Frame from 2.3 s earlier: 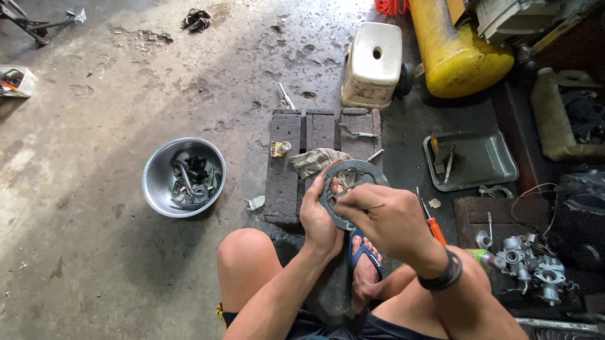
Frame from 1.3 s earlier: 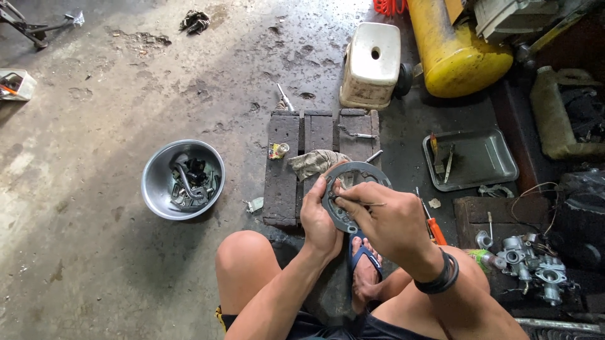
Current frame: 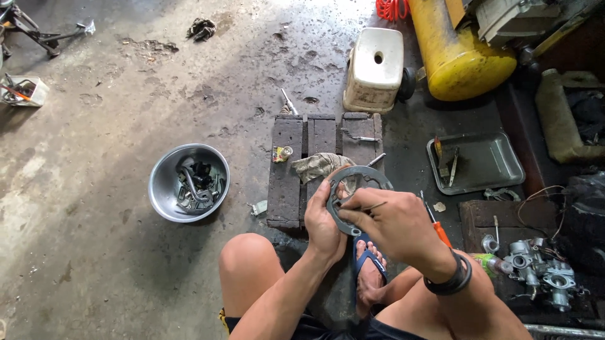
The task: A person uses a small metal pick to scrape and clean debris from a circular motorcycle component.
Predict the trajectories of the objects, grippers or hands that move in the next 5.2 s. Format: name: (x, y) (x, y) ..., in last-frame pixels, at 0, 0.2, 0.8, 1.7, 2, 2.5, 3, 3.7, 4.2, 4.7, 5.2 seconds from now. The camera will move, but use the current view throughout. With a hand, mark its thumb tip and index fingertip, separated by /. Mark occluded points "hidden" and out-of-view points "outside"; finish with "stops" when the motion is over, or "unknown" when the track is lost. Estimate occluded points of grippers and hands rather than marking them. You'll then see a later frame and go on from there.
circular metal motorcycle plate: (359, 197) (357, 197) (357, 200) (361, 205) (355, 206) (350, 201) (343, 202) (341, 198) (331, 179) (333, 191) (346, 198)
thin metal pick: (367, 208) (366, 208) (369, 203) (372, 210) (373, 217) (375, 230) (372, 244) (373, 245) hidden hidden hidden
left hand: (326, 181)/(344, 163) (323, 180)/(340, 163) (324, 183)/(342, 165) (334, 195)/(357, 171) (325, 194)/(350, 175) (319, 198)/(341, 174) (311, 210)/(330, 178) (310, 209)/(327, 176) (302, 169)/(310, 156) (296, 170)/(312, 167) (305, 173)/(326, 178)
right hand: (347, 211)/(347, 212) (345, 208)/(345, 211) (347, 211)/(348, 216) (352, 220)/(354, 221) (360, 227)/(360, 217) (348, 232)/(348, 224) (347, 234)/(352, 234) (346, 238)/(347, 232) (379, 227)/(374, 163) (338, 223)/(332, 208) (341, 227)/(331, 213)

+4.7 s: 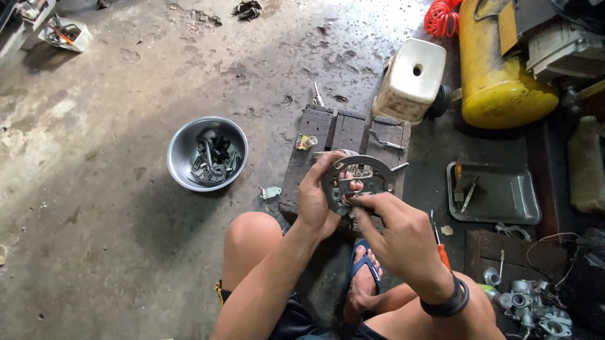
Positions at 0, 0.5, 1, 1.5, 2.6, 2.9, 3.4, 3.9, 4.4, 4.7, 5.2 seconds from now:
circular metal motorcycle plate: (357, 185) (371, 193) (365, 194) (366, 198) (366, 191) (364, 195) (363, 192) (365, 196) stops
left hand: (325, 158)/(341, 158) (335, 162)/(355, 170) (331, 164)/(354, 171) (326, 171)/(353, 179) (313, 167)/(348, 172) (312, 170)/(350, 176) (312, 172)/(347, 170) (319, 172)/(355, 176) stops
right hand: (359, 215)/(356, 200) (362, 220)/(355, 204) (362, 220)/(354, 203) (372, 225)/(359, 205) (371, 222)/(359, 202) (369, 217)/(358, 204) (371, 215)/(364, 203) (370, 207)/(372, 204) (363, 210)/(363, 203) stops

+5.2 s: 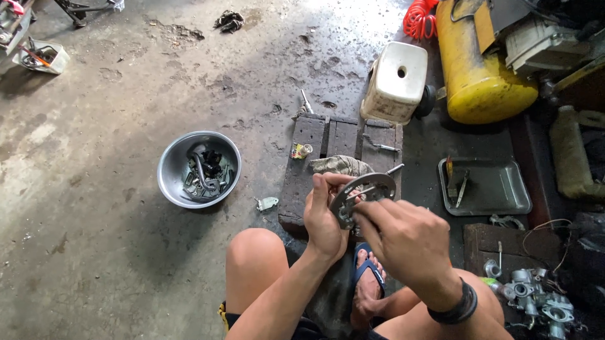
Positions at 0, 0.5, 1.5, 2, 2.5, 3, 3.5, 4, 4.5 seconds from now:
circular metal motorcycle plate: (362, 200) (358, 196) (352, 192) (351, 193) (351, 193) (354, 197) (344, 191) (346, 192) (353, 199)
left hand: (314, 179)/(350, 182) (308, 179)/(342, 174) (301, 185)/(332, 176) (300, 187)/(331, 180) (300, 184)/(332, 182) (301, 188)/(336, 187) (295, 181)/(320, 175) (318, 184)/(322, 176) (323, 196)/(333, 190)
right hand: (360, 213)/(361, 206) (365, 214)/(364, 210) (357, 219)/(352, 214) (355, 221)/(351, 213) (363, 215)/(360, 210) (360, 222)/(358, 215) (386, 200)/(390, 188) (390, 213)/(388, 189) (356, 224)/(349, 218)

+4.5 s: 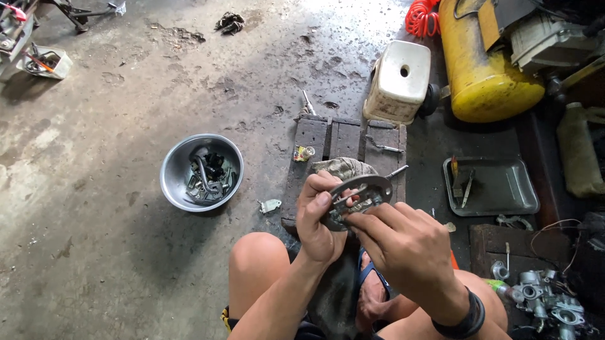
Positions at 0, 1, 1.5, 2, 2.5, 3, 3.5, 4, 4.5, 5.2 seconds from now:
left hand: (325, 198)/(335, 191) (336, 199)/(341, 191) (335, 198)/(341, 192) (339, 199)/(346, 193) (336, 195)/(342, 190) (336, 194)/(341, 189) (338, 193)/(344, 187) (340, 195)/(346, 189) stops
right hand: (358, 227)/(351, 220) (367, 227)/(356, 211) (366, 224)/(357, 212) (367, 219)/(360, 208) (362, 217)/(356, 205) (360, 223)/(354, 214) (361, 218)/(358, 209) (358, 214)/(354, 205) (356, 214)/(353, 207) (350, 226)/(348, 217)

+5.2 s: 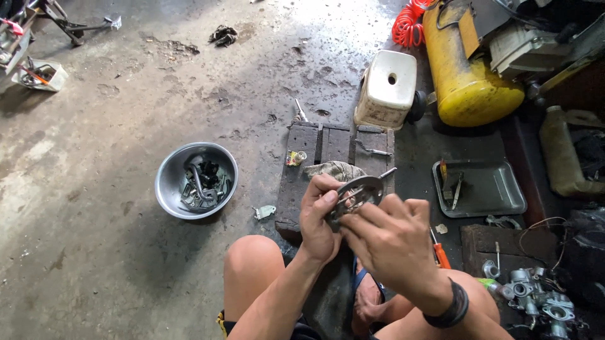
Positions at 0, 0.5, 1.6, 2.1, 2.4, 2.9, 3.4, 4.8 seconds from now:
circular metal motorcycle plate: (354, 201) (352, 200) (357, 195) (360, 179) (373, 174) (390, 137) (386, 129) (303, 202)
left hand: (332, 197)/(336, 193) (323, 197)/(337, 190) (318, 177)/(333, 173) unknown
right hand: (346, 225)/(344, 216) (347, 224)/(346, 217) (380, 201)/(375, 200) (376, 185)/(375, 181) (387, 178)/(385, 175) (405, 150)/(406, 142) (396, 138)/(397, 131) (352, 199)/(347, 186)

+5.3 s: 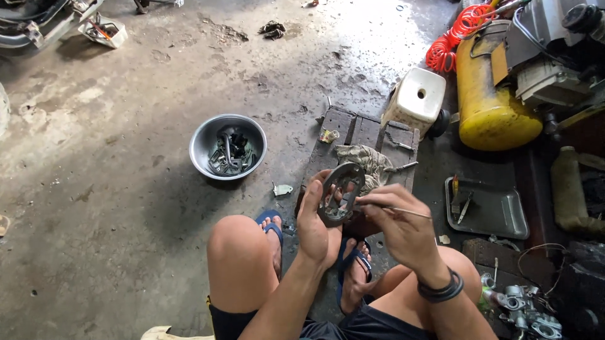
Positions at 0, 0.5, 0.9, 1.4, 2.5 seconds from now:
thin metal pick: (397, 209) (384, 211) (379, 233) (383, 234) (376, 234)
left hand: (314, 182)/(328, 173) (322, 187)/(333, 178) (327, 215)/(328, 195) (320, 210)/(319, 201) (333, 214)/(330, 208)
right hand: (367, 205)/(360, 199) (357, 210)/(358, 204) (353, 227)/(353, 217) (356, 227)/(358, 224) (352, 223)/(358, 224)

